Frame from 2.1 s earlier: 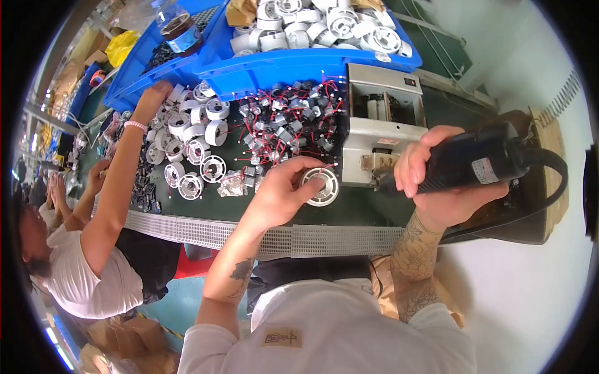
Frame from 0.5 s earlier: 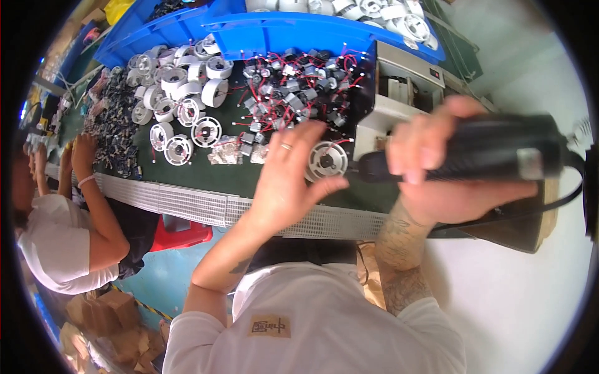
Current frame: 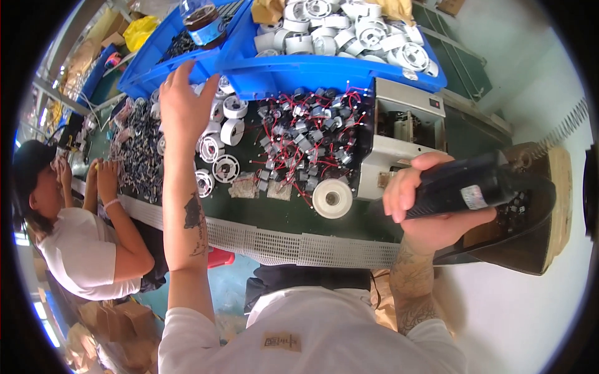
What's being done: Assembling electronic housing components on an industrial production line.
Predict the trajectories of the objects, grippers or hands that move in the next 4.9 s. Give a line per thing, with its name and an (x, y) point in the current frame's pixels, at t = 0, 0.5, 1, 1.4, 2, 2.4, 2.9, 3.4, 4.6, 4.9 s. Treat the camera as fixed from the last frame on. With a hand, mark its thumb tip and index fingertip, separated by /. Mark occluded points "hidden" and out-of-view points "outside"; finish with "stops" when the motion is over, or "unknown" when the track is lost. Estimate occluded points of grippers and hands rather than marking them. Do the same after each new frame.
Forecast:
black electric screwdriver: (449, 188) (434, 169) (457, 194) (459, 185) (448, 179) (449, 179) (455, 177) (455, 178) (483, 184) (481, 181)
small motor with red wires: hidden hidden hidden hidden hidden (342, 119) (345, 188) (333, 199) (332, 196) (332, 194)
left hand: (214, 77)/(192, 61) (325, 37)/(307, 25) (331, 219)/(342, 202) (327, 220)/(329, 207) (343, 123)/(342, 108) (343, 109)/(338, 106) (335, 172)/(335, 166) (326, 192)/(326, 185) (324, 188)/(322, 180) (321, 187)/(318, 180)
right hand: (502, 221)/(420, 155) (485, 190)/(400, 143) (507, 223)/(438, 158) (503, 214)/(429, 154) (493, 203)/(418, 148) (496, 203)/(417, 148) (502, 203)/(422, 143) (502, 206)/(421, 145) (529, 238)/(472, 133) (526, 239)/(468, 133)

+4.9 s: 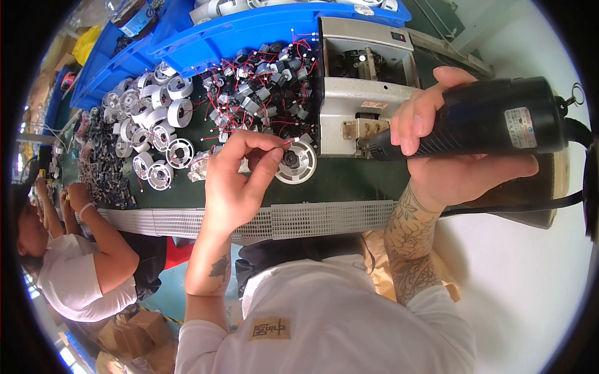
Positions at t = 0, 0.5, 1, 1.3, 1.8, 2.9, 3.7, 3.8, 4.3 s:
black electric screwdriver: (471, 120) (377, 124) (397, 122) (400, 136) (453, 130) (478, 134) (409, 118) (393, 115) (387, 106)
small motor with red wires: (291, 159) (312, 146) (333, 131) (335, 135) (273, 158) (296, 162) stops
left hand: (277, 153)/(271, 146) (281, 130)/(262, 87) (273, 133)/(267, 89) (309, 143)/(310, 140) (261, 152)/(257, 159) (285, 162)/(275, 150) (299, 155)/(297, 140) stops
right hand: (535, 193)/(443, 59) (299, 186)/(319, 97) (316, 151)/(361, 84) (320, 154)/(362, 93) (389, 125)/(422, 78) (420, 121)/(453, 78) (366, 140)/(354, 39) (347, 138)/(346, 45) (313, 125)/(313, 55)

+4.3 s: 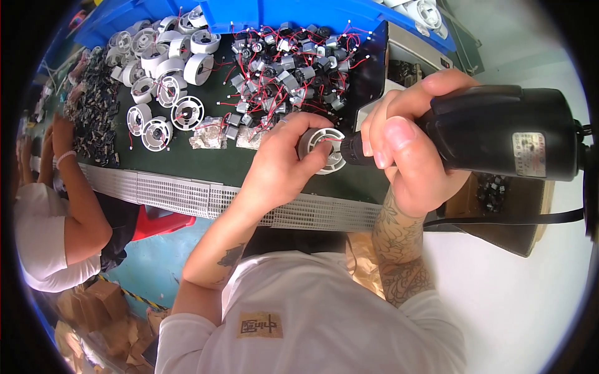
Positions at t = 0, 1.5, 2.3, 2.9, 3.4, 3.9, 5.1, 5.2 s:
black electric screwdriver: (473, 132) (455, 129) (482, 137) (489, 124) (470, 120) (473, 124) (514, 157) (515, 157)
round white plastic housing: hidden outside (319, 154) (325, 150) stops
small motor with red wires: hidden hidden hidden (325, 150) (325, 150) (325, 150) (319, 139) (325, 141)
left hand: (327, 147)/(324, 129) outside (326, 140)/(321, 125) (331, 179)/(323, 126) (326, 172)/(323, 129) (309, 175)/(293, 159) (298, 134)/(302, 136) (303, 137)/(305, 134)
right hand: (394, 123)/(426, 64) (416, 145)/(423, 97) (523, 192)/(454, 78) (538, 171)/(452, 35) (524, 171)/(424, 42) (526, 177)/(425, 56) (542, 202)/(511, 100) (541, 197)/(505, 100)

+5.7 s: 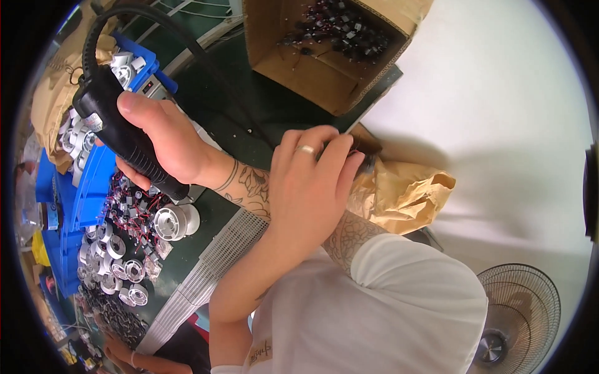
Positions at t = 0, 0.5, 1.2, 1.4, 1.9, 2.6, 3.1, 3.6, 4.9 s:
black electric screwdriver: (122, 134) (142, 129) (150, 126) (152, 125) (147, 135) (104, 185) (100, 199) (103, 202) (110, 198)
small motor with red wires: hidden hidden (131, 212) (114, 208) (135, 215) (171, 226) (171, 225) (171, 225) hidden
left hand: (341, 165)/(337, 150) (183, 239)/(149, 240) (136, 204)/(126, 204) (124, 208)/(116, 209) (167, 240)/(169, 229) (163, 221)/(158, 220) (166, 218)/(158, 224) (170, 213)/(160, 223) (171, 213)/(162, 221)
right hand: (128, 94)/(108, 156) (164, 43)/(99, 86) (183, 60)/(115, 165) (185, 56)/(115, 162) (178, 61)/(112, 160) (103, 114)/(66, 179) (78, 142)/(65, 189) (94, 149)/(69, 202) (103, 131)/(81, 205)

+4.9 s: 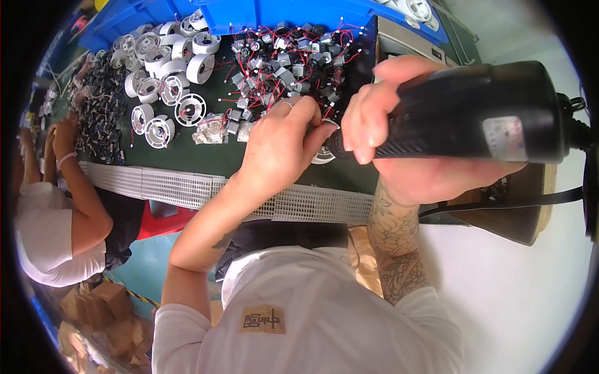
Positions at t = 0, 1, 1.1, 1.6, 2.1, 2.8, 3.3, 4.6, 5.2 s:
black electric screwdriver: (454, 115) (450, 135) (446, 126) (474, 144) (470, 142) (468, 136) (480, 142) (495, 148) (461, 117)
round white plastic housing: hidden outside outside (327, 131) (318, 143) stops
small motor with red wires: hidden hidden hidden hidden hidden (310, 87) (325, 137) (320, 140) (318, 143)
left hand: (326, 130)/(311, 123) outside outside (312, 148)/(329, 124) (300, 161)/(320, 143) (306, 74)/(302, 71) (298, 125)/(315, 120) (312, 137)/(316, 128) (321, 139)/(320, 121)
right hand: (535, 146)/(410, 37) (496, 152)/(414, 105) (492, 146)/(413, 100) (515, 175)/(448, 109) (512, 172)/(434, 106) (514, 169)/(434, 98) (525, 182)/(459, 101) (565, 208)/(482, 58) (540, 164)/(423, 24)

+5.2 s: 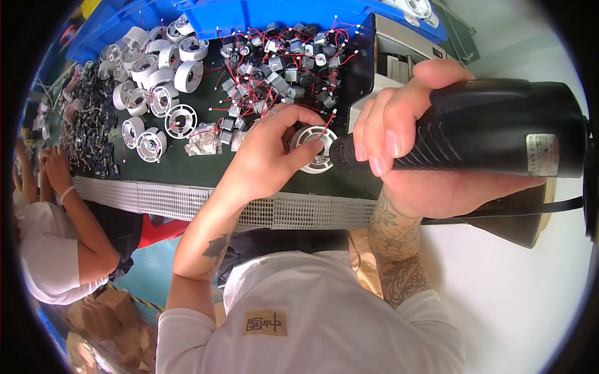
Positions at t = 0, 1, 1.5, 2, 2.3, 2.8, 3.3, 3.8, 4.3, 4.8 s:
black electric screwdriver: (468, 131) (487, 149) (460, 135) (471, 143) (474, 146) (471, 140) (481, 141) (511, 158) (500, 153) (502, 164)
round white plastic housing: hidden hidden hidden outside (313, 147) stops
left hand: (318, 146)/(315, 126) (304, 169)/(302, 115) outside outside (312, 137)/(310, 118) (274, 102)/(272, 78) (305, 149)/(310, 125) (321, 159)/(325, 109) (312, 170)/(326, 140) (318, 140)/(315, 130)
right hand: (546, 179)/(429, 26) (543, 192)/(485, 90) (507, 162)/(407, 101) (513, 172)/(426, 103) (520, 182)/(436, 105) (513, 170)/(428, 101) (522, 177)/(443, 94) (547, 220)/(506, 99) (531, 213)/(493, 106) (543, 214)/(501, 113)

